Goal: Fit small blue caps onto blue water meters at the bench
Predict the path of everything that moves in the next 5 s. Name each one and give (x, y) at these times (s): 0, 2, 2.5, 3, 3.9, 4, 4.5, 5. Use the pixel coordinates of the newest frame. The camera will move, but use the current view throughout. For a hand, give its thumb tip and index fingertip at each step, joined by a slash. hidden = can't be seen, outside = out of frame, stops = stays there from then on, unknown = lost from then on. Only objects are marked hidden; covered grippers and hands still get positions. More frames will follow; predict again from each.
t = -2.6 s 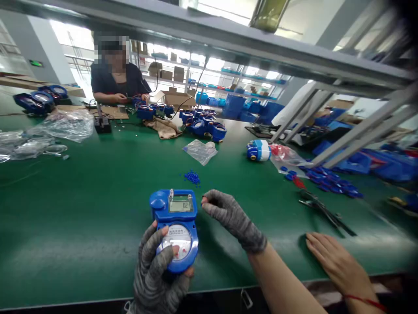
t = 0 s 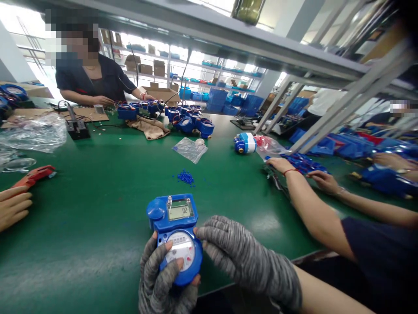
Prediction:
left hand: (187, 269)/(182, 264) (186, 263)/(151, 237) unknown
right hand: (207, 245)/(196, 239) (156, 239)/(158, 235) (161, 255)/(162, 241) (198, 183)/(196, 183) (198, 186)/(198, 188) (200, 185)/(199, 186) (201, 191)/(199, 191) (198, 186)/(197, 187)

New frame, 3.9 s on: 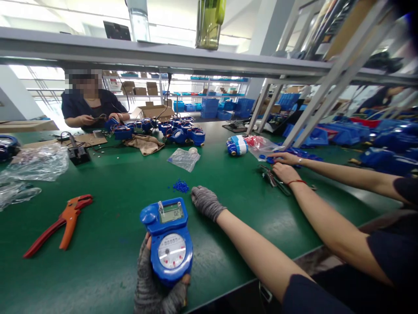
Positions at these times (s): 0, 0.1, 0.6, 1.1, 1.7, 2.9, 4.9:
blue water meter with LCD and white dial: (168, 238) (168, 238) (168, 238) (168, 238) (169, 238) (163, 239) (151, 241)
left hand: (181, 268)/(150, 240) (181, 268)/(150, 240) (181, 267)/(149, 239) (181, 267)/(149, 239) (181, 268)/(149, 240) (173, 270)/(146, 238) (142, 260)/(131, 238)
right hand: (193, 194)/(193, 195) (195, 192)/(195, 193) (196, 198)/(194, 198) (192, 193)/(193, 194) (197, 194)/(195, 194) (193, 206)/(190, 205) (190, 189)/(190, 189)

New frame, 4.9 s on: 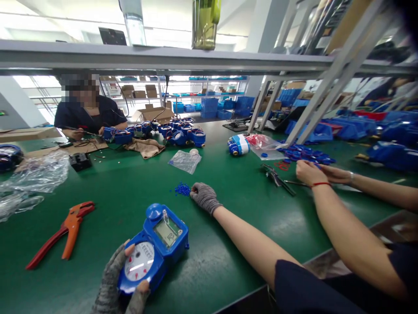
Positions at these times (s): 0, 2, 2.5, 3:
right hand: (192, 193)/(193, 192) (188, 250)/(180, 230) (188, 245)/(178, 227) (182, 225)/(181, 221)

